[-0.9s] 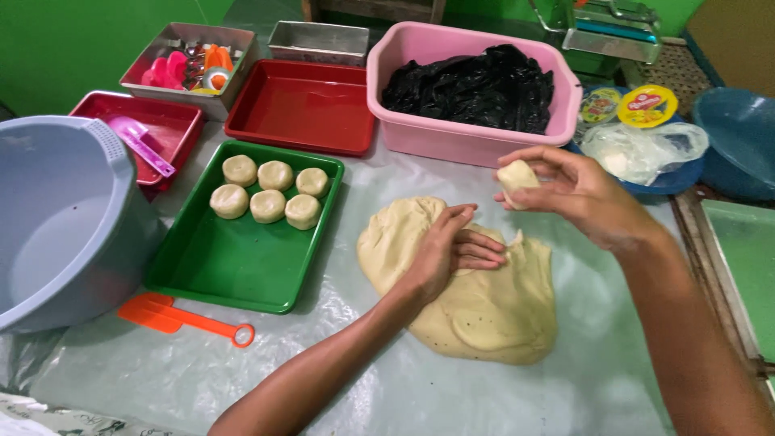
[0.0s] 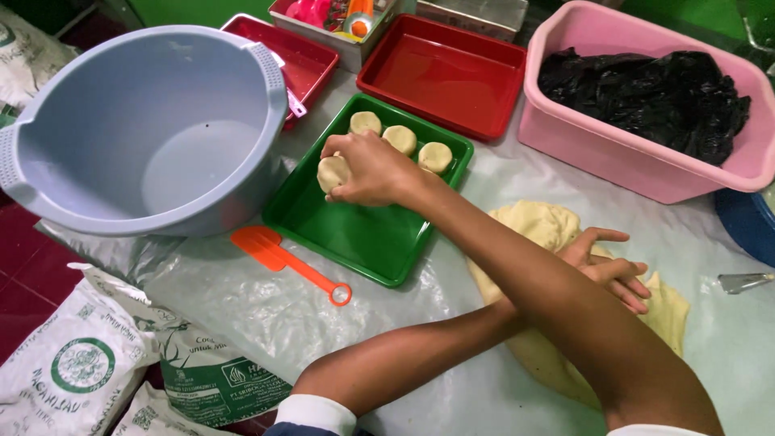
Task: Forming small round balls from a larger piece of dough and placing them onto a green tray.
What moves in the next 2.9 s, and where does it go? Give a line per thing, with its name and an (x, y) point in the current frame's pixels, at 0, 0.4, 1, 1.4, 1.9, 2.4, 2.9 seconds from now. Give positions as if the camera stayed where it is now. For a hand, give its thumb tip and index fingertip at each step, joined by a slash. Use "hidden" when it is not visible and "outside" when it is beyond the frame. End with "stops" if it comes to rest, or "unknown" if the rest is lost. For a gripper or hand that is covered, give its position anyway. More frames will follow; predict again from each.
left hand: (631, 268)/(626, 243) (641, 269)/(625, 242) (638, 271)/(622, 242) (636, 271)/(621, 242) (617, 283)/(627, 239) (634, 275)/(646, 262) (661, 300)/(673, 290)
right hand: (332, 199)/(328, 159) (325, 198)/(327, 167) (345, 190)/(339, 171) (330, 195)/(342, 176) (410, 152)/(406, 130) (679, 270)/(686, 251) (684, 287)/(689, 277)

